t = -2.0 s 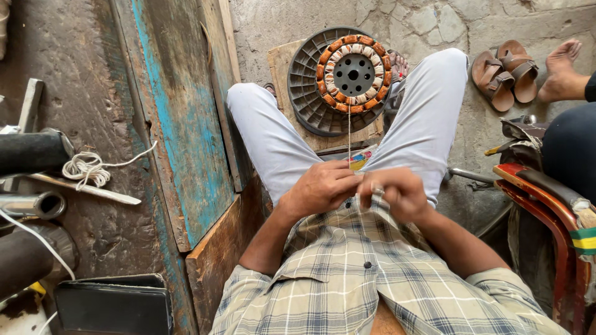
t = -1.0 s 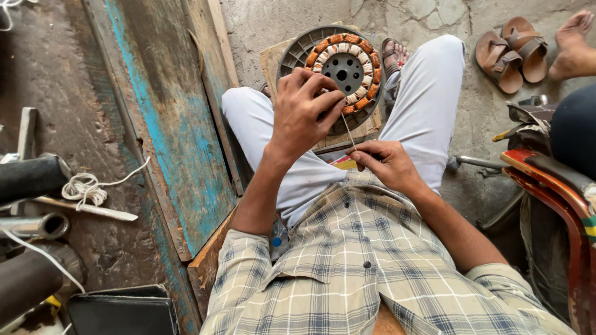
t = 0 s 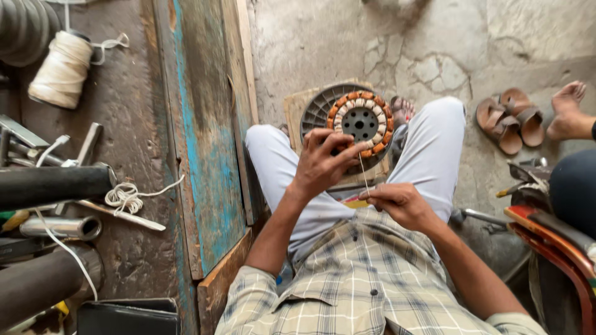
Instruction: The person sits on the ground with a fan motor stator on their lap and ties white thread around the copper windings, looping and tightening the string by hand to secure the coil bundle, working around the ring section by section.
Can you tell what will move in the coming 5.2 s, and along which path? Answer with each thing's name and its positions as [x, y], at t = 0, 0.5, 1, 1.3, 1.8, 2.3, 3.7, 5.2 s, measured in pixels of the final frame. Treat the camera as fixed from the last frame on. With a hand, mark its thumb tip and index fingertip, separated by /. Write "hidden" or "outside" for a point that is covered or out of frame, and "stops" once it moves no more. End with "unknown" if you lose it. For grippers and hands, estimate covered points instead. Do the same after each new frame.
white binding thread: [363, 173] [398, 187] [411, 185] [365, 163] stops
left hand: [356, 161]/[362, 143] [391, 188]/[390, 187] [395, 203]/[399, 186] [358, 175]/[356, 162] [348, 161]/[343, 155] [357, 168]/[353, 164] [353, 164]/[346, 156] [359, 162]/[353, 153]
right hand: [370, 199]/[361, 193] [422, 189]/[419, 179] [450, 154]/[460, 138] [377, 175]/[371, 167] [379, 166]/[387, 162] [385, 153]/[392, 148] [367, 111]/[368, 107] [373, 108]/[370, 99]

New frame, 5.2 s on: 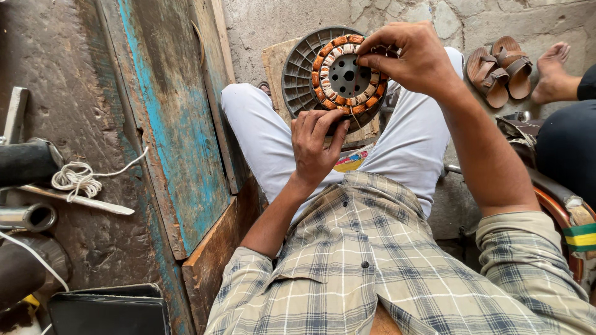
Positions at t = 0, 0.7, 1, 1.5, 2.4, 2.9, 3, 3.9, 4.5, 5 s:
left hand: [348, 123]/[341, 112] [348, 123]/[340, 113] [348, 122]/[341, 114] [358, 129]/[352, 113] [349, 150]/[361, 151] [362, 149]/[358, 141] [357, 141]/[356, 128] [366, 134]/[369, 125] stops
right hand: [363, 59]/[360, 49] [359, 61]/[359, 55] [356, 66]/[356, 54] [395, 56]/[399, 48] [371, 147]/[368, 138] [374, 151]/[375, 139] [390, 139]/[394, 133] [377, 90]/[381, 88] [365, 70]/[373, 69] [352, 73]/[353, 63]

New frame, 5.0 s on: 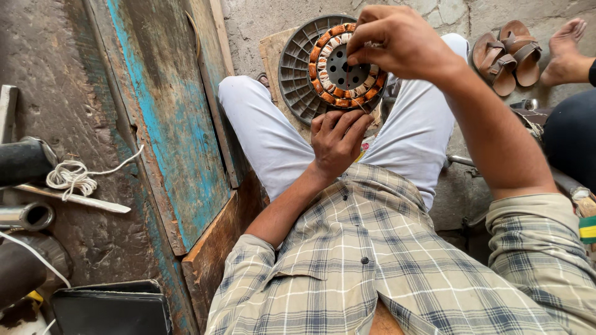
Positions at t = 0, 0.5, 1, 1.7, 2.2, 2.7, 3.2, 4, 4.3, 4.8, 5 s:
white binding thread: [364, 110] [364, 110] [356, 102] [363, 164] [356, 157] [360, 140] [359, 140] [355, 132] stops
left hand: [368, 123]/[369, 116] [368, 123]/[369, 116] [351, 115]/[349, 106] [365, 280]/[375, 281] [341, 275]/[349, 274] [387, 208]/[387, 197] [355, 114]/[357, 91] [339, 105]/[351, 92] [342, 102]/[342, 94] [344, 112]/[349, 97] [344, 111]/[348, 94]
right hand: [351, 62]/[352, 51] [352, 70]/[352, 56] [347, 89]/[344, 72] [351, 93]/[346, 79] [383, 219]/[363, 214] [378, 194]/[377, 159] [389, 160]/[377, 153] [364, 152]/[360, 144] [367, 151]/[359, 149] [364, 162]/[363, 163] [366, 161]/[364, 164]

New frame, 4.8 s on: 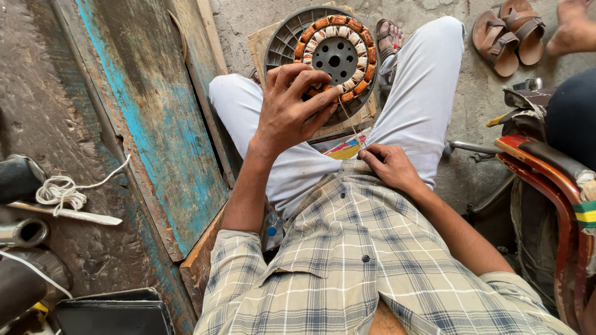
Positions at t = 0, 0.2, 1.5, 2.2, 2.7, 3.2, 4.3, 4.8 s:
white binding thread: [352, 126] [351, 125] [354, 129] [355, 128] [362, 141] [356, 131] [360, 128] [358, 126]
right hand: [362, 154]/[361, 155] [363, 153]/[362, 156] [367, 165]/[370, 168] [367, 168]/[377, 172] [405, 226]/[390, 213] [396, 193]/[390, 199] [397, 182]/[388, 191] [400, 179]/[390, 188]

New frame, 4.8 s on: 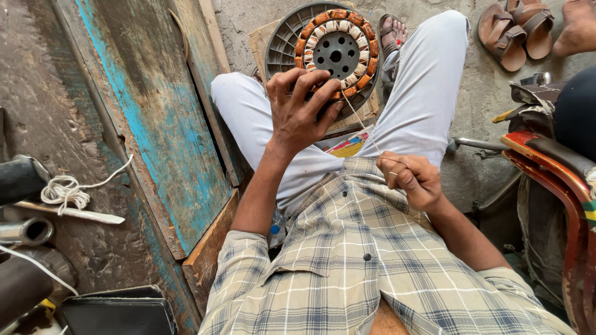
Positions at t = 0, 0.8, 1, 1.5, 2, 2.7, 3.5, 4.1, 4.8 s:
white binding thread: [360, 123] [361, 123] [376, 138] [415, 145] [342, 115] [347, 110] stops
left hand: [342, 103]/[337, 85] [343, 99]/[341, 87] [372, 130]/[382, 127] [381, 160]/[382, 146] [356, 136]/[354, 133] [361, 136]/[363, 132] [371, 146]/[374, 140] [370, 156]/[371, 148] [346, 142]/[343, 134]
right hand: [403, 176]/[393, 185] [400, 180]/[393, 190] [419, 190]/[401, 195] [555, 92]/[529, 108] [368, 132]/[362, 114] [388, 59]/[397, 61] [362, 44]/[370, 41] [361, 39]/[371, 38] [356, 36]/[366, 32]

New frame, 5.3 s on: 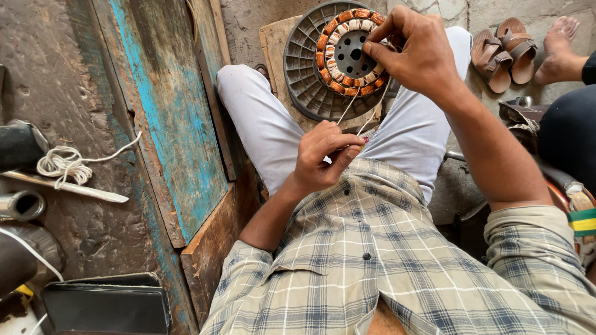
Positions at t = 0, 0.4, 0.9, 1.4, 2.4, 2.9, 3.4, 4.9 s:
white binding thread: [355, 116] [341, 99] [345, 105] [354, 113] [349, 103] [347, 97] [351, 108] [351, 102]
left hand: [360, 150]/[358, 141] [336, 104]/[331, 92] [363, 125]/[359, 120] [334, 111]/[335, 108] [327, 115]/[328, 109] [329, 117]/[331, 112] [344, 136]/[346, 127] [342, 132]/[348, 132]
right hand: [367, 45]/[380, 42] [378, 32]/[386, 31] [375, 112]/[391, 111] [397, 65]/[406, 69] [383, 47]/[392, 47] [367, 45]/[376, 40] [374, 50]/[381, 45] [352, 132]/[356, 114]

